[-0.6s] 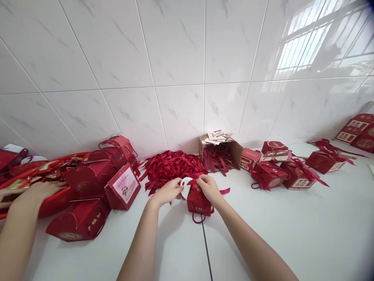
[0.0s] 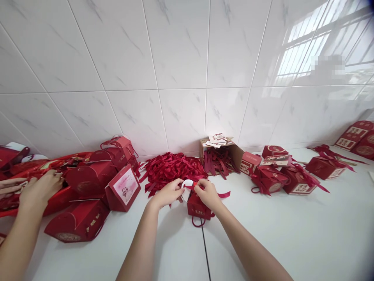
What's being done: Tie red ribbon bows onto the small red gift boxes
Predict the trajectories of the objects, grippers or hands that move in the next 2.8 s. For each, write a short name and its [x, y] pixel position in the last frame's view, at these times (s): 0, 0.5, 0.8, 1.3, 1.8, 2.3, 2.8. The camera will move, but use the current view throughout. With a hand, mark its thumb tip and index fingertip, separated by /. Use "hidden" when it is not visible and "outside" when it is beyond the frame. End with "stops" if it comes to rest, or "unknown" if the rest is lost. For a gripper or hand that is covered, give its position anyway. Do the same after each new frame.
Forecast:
red satin ribbon: [198, 186] [199, 186] [197, 185] [197, 186] [185, 182] [190, 185] [211, 193]
left hand: [187, 188]/[187, 188] [185, 184]/[185, 189] [185, 183]/[183, 190] [187, 178]/[184, 186] [149, 162]/[152, 167] [175, 174]/[175, 175] [190, 190]/[183, 195]
right hand: [197, 187]/[199, 191] [192, 189]/[196, 194] [192, 189]/[196, 194] [192, 188]/[195, 193] [215, 184]/[215, 185] [207, 192]/[211, 195] [208, 192]/[210, 188]

